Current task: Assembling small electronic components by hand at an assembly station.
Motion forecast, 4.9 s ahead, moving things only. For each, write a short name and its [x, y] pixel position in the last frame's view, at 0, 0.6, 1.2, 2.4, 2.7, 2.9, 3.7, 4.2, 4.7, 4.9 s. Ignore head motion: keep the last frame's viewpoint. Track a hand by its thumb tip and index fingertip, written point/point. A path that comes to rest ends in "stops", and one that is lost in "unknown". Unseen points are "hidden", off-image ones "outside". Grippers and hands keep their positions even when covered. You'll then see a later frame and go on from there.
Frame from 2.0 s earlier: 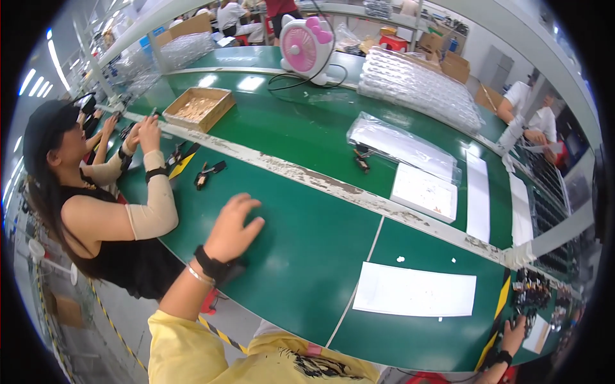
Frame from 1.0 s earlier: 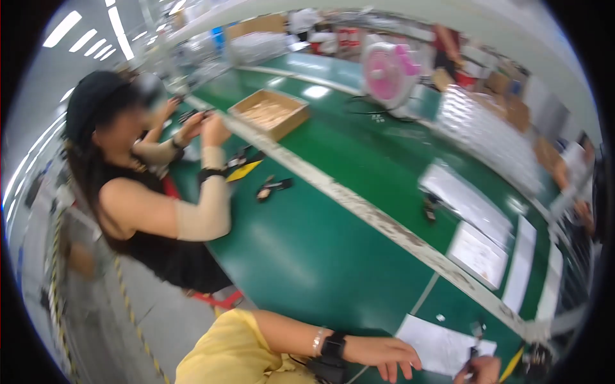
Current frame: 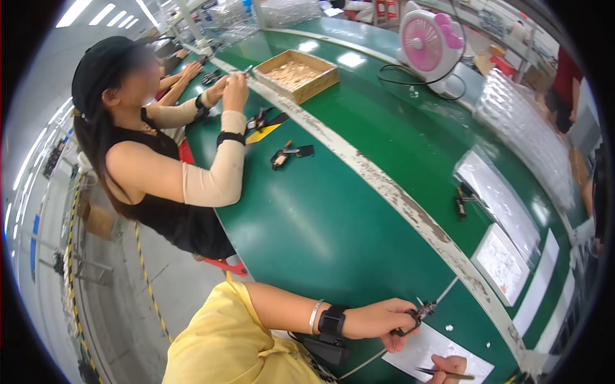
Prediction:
metal tweezers: [446, 373] [440, 380] [433, 377] outside outside outside outside [452, 362] [433, 367] [443, 350]
black watch case with circuit board: [415, 317] [406, 315] [407, 322] [412, 347] [413, 346] [413, 347] [402, 350] [406, 339] stops
left hand: [415, 324]/[413, 331] [412, 325]/[418, 324] [410, 328]/[422, 324] [407, 356]/[433, 340] [411, 354]/[433, 339] [411, 355]/[434, 339] [412, 350]/[412, 355] [414, 351]/[418, 348] [410, 354]/[411, 352] [414, 348]/[413, 350]
right hand: [441, 369]/[438, 355] [430, 372]/[435, 371] [415, 372]/[423, 373] [411, 370]/[421, 374] [405, 369]/[408, 374] [408, 370]/[414, 373] [419, 358]/[425, 353] [424, 352]/[430, 348] [424, 359]/[427, 360] [430, 355]/[431, 352]

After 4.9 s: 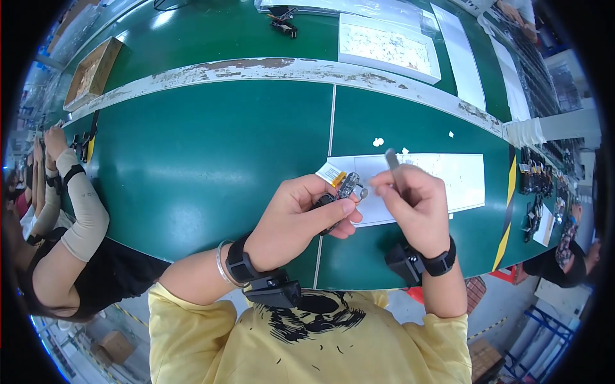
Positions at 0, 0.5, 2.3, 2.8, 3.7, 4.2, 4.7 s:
metal tweezers: [397, 175] [376, 225] [450, 163] [414, 157] [428, 208] [414, 233] [404, 238]
black watch case with circuit board: [338, 196] [362, 200] [112, 147] stops
black watch case with circuit board: hidden hidden hidden [297, 162] [345, 182] [366, 198] [366, 196]
left hand: [348, 200]/[354, 201] [348, 217]/[363, 177] [328, 206]/[348, 203] [297, 155]/[309, 150] [332, 190]/[352, 167] [355, 217]/[373, 174] [352, 212]/[372, 174]
right hand: [386, 191]/[383, 187] [368, 204]/[366, 196] [443, 200]/[454, 194] [400, 186]/[391, 184] [403, 206]/[416, 196] [387, 226]/[403, 222] [378, 227]/[388, 225]

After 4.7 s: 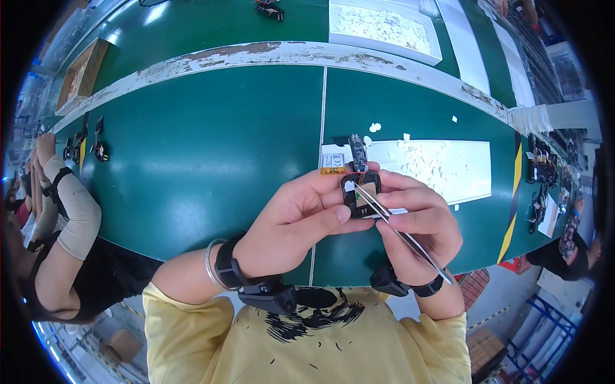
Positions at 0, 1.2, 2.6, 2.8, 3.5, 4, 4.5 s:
metal tweezers: [404, 235] [438, 189] [415, 182] [410, 216] [383, 221] [534, 167] [495, 142]
black watch case with circuit board: [361, 189] [347, 217] [341, 200] [344, 207] [366, 195] [157, 133] [114, 158]
left hand: [346, 207]/[368, 163] [351, 194]/[370, 191] [356, 212]/[359, 208] [350, 207]/[363, 203] [352, 217]/[368, 198] [138, 126]/[147, 123] [195, 155]/[224, 134]
right hand: [376, 223]/[386, 222] [383, 189]/[387, 175] [387, 194]/[384, 189] [370, 217]/[370, 206] [376, 207]/[384, 204] [528, 177]/[534, 180] [500, 167]/[511, 161]

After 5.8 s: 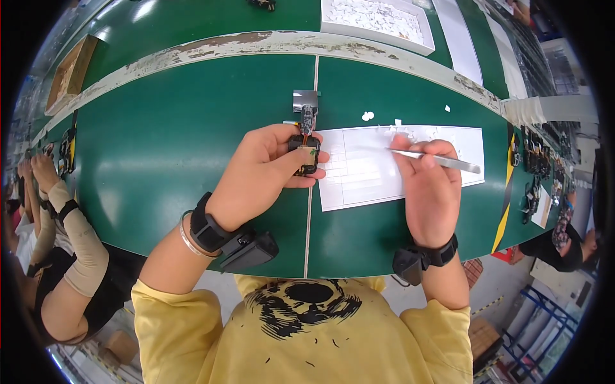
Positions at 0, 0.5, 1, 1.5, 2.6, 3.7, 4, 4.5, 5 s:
metal tweezers: [435, 159] [416, 173] [416, 204] [411, 210] [399, 219] [418, 170] [386, 202] [397, 189] [383, 204]
black watch case with circuit board: [305, 151] [310, 152] [359, 176] [356, 173] [356, 174] [335, 180] [342, 183] [346, 182] [354, 185]
left hand: [310, 150]/[319, 142] [307, 152]/[324, 135] [342, 196]/[366, 150] [339, 194]/[360, 147] [342, 194]/[362, 146] [341, 165]/[352, 169] [341, 194]/[346, 194] [343, 191]/[355, 184] [339, 200]/[360, 165]
right hand: [423, 158]/[421, 148] [399, 173]/[406, 166] [393, 207]/[414, 196] [381, 209]/[399, 198] [379, 209]/[386, 210] [367, 181]/[376, 172] [360, 196]/[362, 186] [367, 180]/[371, 173] [364, 191]/[362, 180]

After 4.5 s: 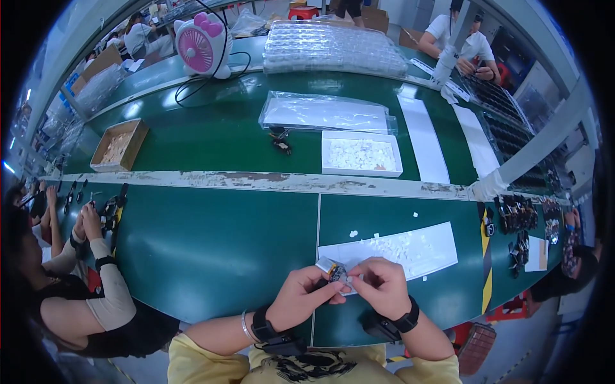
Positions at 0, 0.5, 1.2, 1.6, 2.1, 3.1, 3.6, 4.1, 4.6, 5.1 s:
metal tweezers: [375, 280] [361, 288] [375, 274] [498, 215] [475, 224] [391, 249] [383, 263] [384, 287] [379, 289] [371, 300]
black watch case with circuit board: [334, 276] [338, 276] [341, 275] [170, 225] [163, 222] stops
black watch case with circuit board: [489, 227] [489, 227] [489, 227] [489, 227] [456, 243] [308, 255] [313, 257] [345, 274] stops
left hand: [335, 283]/[344, 279] [332, 288]/[347, 266] [330, 281]/[343, 278] [162, 224]/[169, 220] [259, 263]/[270, 251] [312, 253]/[319, 255] [317, 256]/[323, 251] [340, 285]/[352, 260] [339, 285]/[353, 264] [335, 282]/[349, 258]
right hand: [354, 276]/[356, 272] [349, 282]/[346, 275] [351, 282]/[368, 268] [488, 230]/[500, 228] [445, 248]/[459, 237] [381, 258]/[376, 259] [366, 269]/[369, 262] [365, 289]/[376, 282] [360, 289]/[367, 283] [354, 295]/[356, 293]

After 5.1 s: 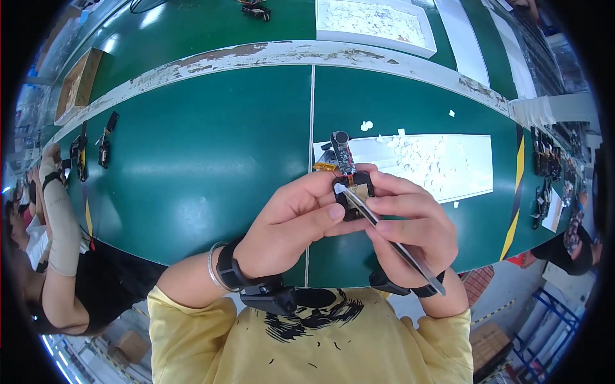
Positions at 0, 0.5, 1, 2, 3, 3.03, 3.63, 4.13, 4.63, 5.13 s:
metal tweezers: [394, 242] [416, 229] [418, 221] [406, 235] [412, 265] [413, 261] [421, 207] [381, 248] [358, 235] [394, 253]
black watch case with circuit board: [353, 191] [347, 200] [346, 204] [347, 203] [323, 212] [323, 212] [326, 214] [344, 213] [346, 202] [335, 216]
left hand: [339, 206]/[363, 165] [341, 214]/[351, 152] [342, 216]/[353, 153] [343, 215]/[350, 150] [339, 196]/[353, 201] [341, 199]/[354, 203] [348, 213]/[356, 206] [343, 221]/[365, 192] [347, 221]/[366, 187] [325, 193]/[347, 191]
right hand: [368, 227]/[373, 228] [383, 229]/[399, 222] [391, 224]/[404, 218] [378, 224]/[396, 225] [367, 218]/[359, 218] [368, 214]/[362, 212] [387, 197]/[391, 189] [370, 211]/[368, 207] [367, 207]/[370, 207] [381, 225]/[396, 225]

